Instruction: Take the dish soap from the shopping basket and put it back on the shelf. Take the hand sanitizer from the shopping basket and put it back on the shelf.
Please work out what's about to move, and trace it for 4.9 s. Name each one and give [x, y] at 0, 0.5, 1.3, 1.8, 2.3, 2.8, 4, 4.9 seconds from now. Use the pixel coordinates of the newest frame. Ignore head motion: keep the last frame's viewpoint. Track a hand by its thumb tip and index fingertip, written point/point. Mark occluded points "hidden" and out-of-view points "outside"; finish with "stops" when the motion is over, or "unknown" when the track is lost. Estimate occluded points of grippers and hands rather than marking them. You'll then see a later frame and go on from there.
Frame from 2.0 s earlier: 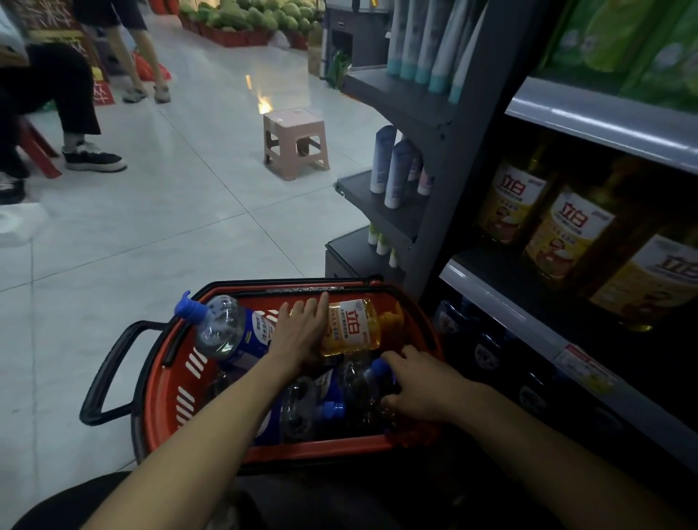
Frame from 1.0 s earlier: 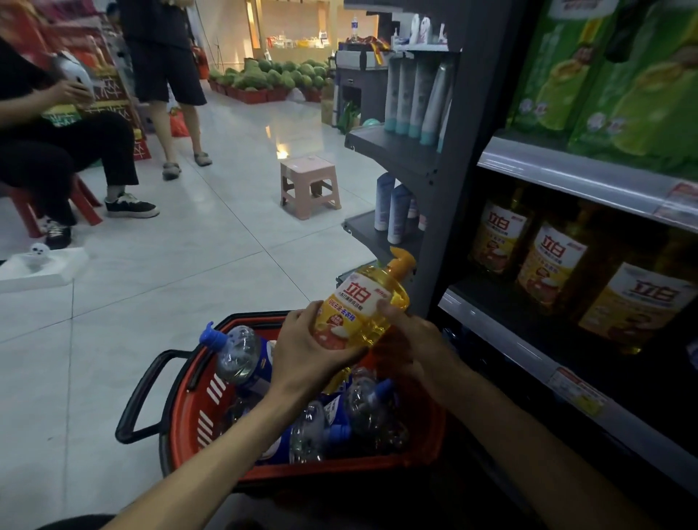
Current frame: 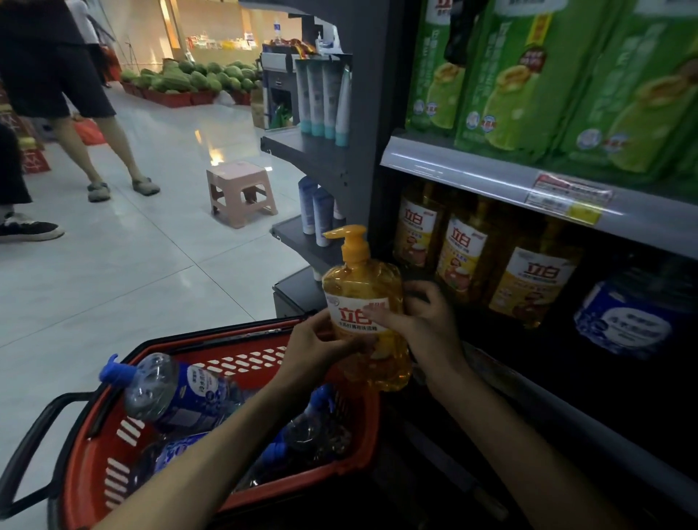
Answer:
yellow dish soap pump bottle: [366, 317] [412, 279] [445, 265] stops
red shopping basket: [218, 426] [218, 426] [218, 426] [218, 426] [218, 426] [218, 426] [245, 425] [338, 521]
left hand: [368, 342]/[359, 319] [417, 305]/[405, 276] [447, 283]/[432, 253] [444, 273]/[431, 247] [430, 287]/[415, 261] [363, 357]/[356, 312] [286, 526]/[271, 508] outside
right hand: [364, 313]/[396, 285] [415, 305]/[443, 269] [452, 284]/[468, 259] [449, 279]/[470, 253] [449, 292]/[471, 272] [391, 339]/[416, 292] [365, 477]/[372, 472] outside

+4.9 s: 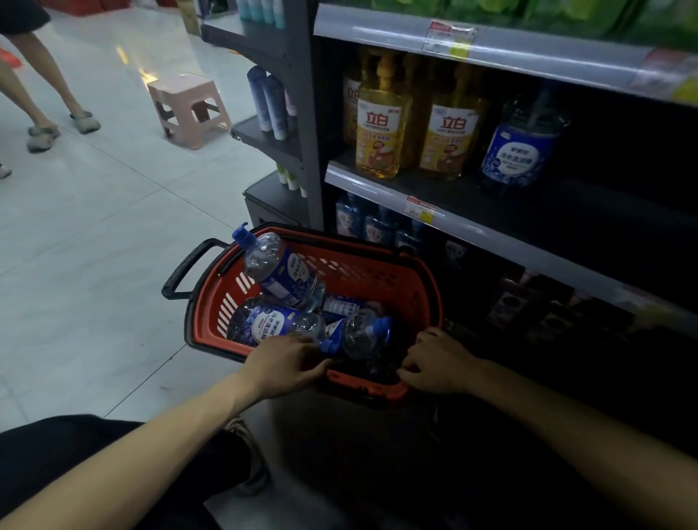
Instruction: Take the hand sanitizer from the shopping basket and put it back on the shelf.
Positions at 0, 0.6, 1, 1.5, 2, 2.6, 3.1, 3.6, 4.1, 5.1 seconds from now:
clear pump bottle with blue label: [358, 334] [358, 334] [384, 337] [381, 337] [378, 330] [378, 285] [398, 237] [423, 239] [504, 255] [636, 176]
left hand: [331, 360]/[320, 361] [354, 365]/[358, 343] [373, 341]/[399, 308] [384, 346]/[403, 312] [383, 341]/[379, 302] [391, 282]/[381, 249] [407, 227]/[393, 197] [434, 203]/[429, 171] [502, 245]/[495, 196] [600, 198]/[601, 175]
right hand: [398, 371]/[414, 378] [416, 376]/[425, 369] [426, 363]/[436, 355] [427, 375]/[441, 377] [421, 364]/[426, 359] [390, 326]/[399, 293] [384, 282]/[424, 233] [430, 275]/[423, 227] [483, 288]/[497, 248] [605, 206]/[644, 183]

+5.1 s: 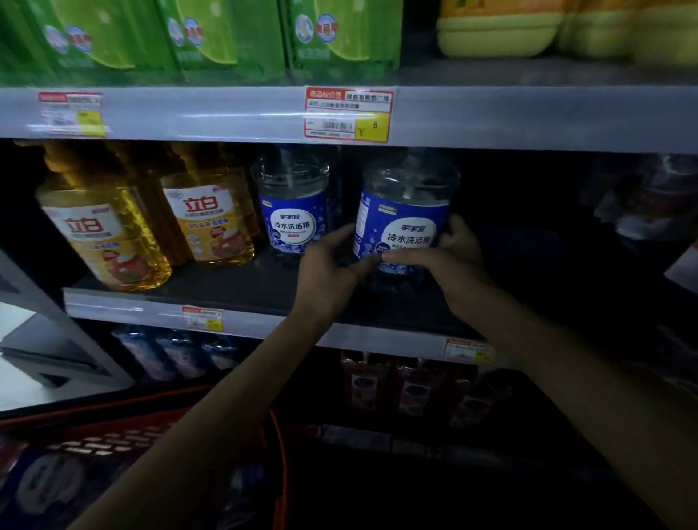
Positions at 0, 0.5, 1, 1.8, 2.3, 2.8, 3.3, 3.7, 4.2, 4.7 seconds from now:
clear pump bottle with blue label: [401, 219] [396, 222] [392, 218] [378, 189] [375, 196] stops
clear pump bottle with blue label: [38, 481] [38, 481] [38, 481] [38, 481] [38, 481] [38, 481] [38, 481] [38, 481] [35, 497] [24, 512]
left hand: [376, 255]/[369, 227] [377, 257]/[367, 230] [389, 253]/[363, 231] [381, 218]/[364, 215] [375, 255]/[358, 232] [349, 303]/[333, 246] outside/[75, 424] outside outside outside
right hand: [385, 261]/[418, 220] [384, 262]/[414, 221] [381, 274]/[411, 240] [375, 229]/[393, 218] [389, 262]/[415, 231] [367, 299]/[381, 244] [154, 507]/[158, 379] outside/[117, 511] outside/[84, 504] outside/[121, 481]

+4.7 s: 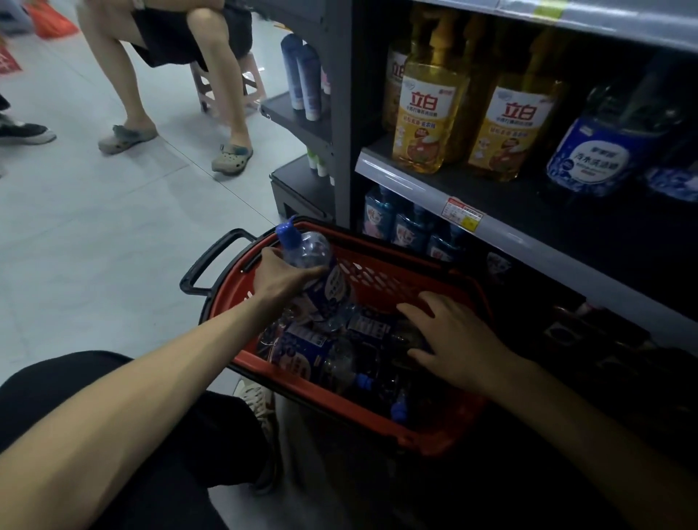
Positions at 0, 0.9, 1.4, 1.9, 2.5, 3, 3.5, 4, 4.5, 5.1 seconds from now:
clear pump bottle with blue label: [318, 282] [390, 247] [466, 261] [591, 286] outside outside outside [684, 181] [673, 188] [676, 185]
left hand: [332, 268]/[294, 263] [400, 228]/[368, 184] [495, 245]/[462, 185] [622, 310]/[606, 229] outside outside/[696, 206] outside outside/[686, 168] [666, 232]/[658, 195] [623, 270]/[640, 203]
right hand: [406, 346]/[401, 295] [417, 300]/[431, 243] unknown

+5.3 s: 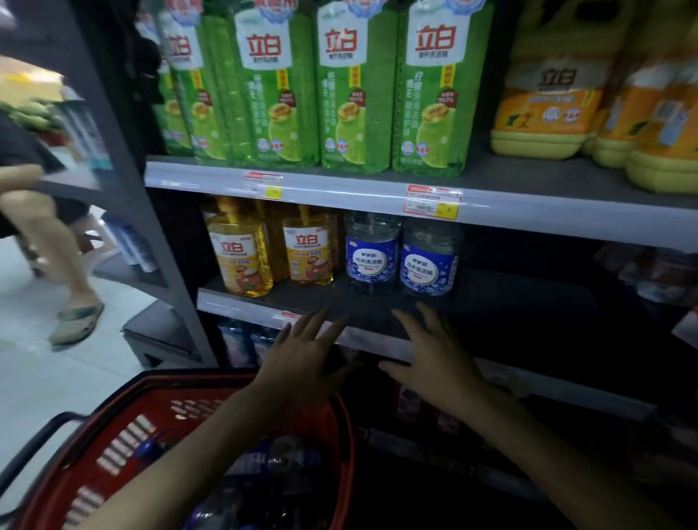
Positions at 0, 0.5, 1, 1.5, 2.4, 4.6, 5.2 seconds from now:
red shopping basket: [191, 464] [191, 464] [222, 476] [230, 470] [230, 438] stops
clear pump bottle with blue label: outside outside outside outside [197, 529] [500, 349] [539, 295]
left hand: [354, 367]/[347, 310] [171, 523]/[177, 461] outside outside outside/[215, 487] [505, 399]/[480, 305] [530, 330]/[501, 302]
right hand: [380, 362]/[394, 306] [280, 492]/[282, 424] [301, 496]/[313, 482] [320, 482]/[320, 455] [277, 523]/[278, 484] [455, 391]/[461, 364] [513, 325]/[550, 288]

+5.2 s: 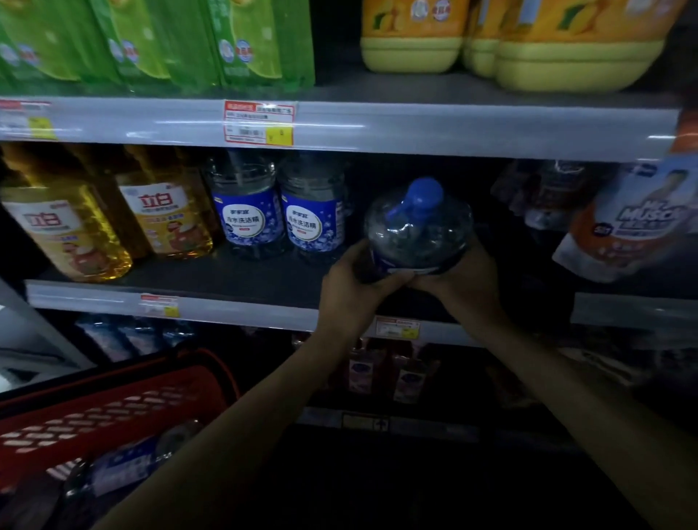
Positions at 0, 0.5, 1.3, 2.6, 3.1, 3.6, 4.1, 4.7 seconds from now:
clear pump bottle with blue label: [418, 235] [419, 229] [419, 228] [390, 200] stops
left hand: [410, 276]/[384, 248] [409, 253]/[385, 239] [410, 261]/[383, 242] [404, 221]/[376, 204] [403, 214]/[375, 204] [396, 236]/[370, 215] [385, 270]/[374, 239] [183, 352]/[177, 267]
right hand: [394, 272]/[435, 226] [395, 269]/[435, 224] [415, 285]/[443, 241] [393, 233]/[399, 217] [391, 231]/[397, 221] [398, 238]/[412, 218] [391, 266]/[412, 236] [218, 332]/[243, 255]

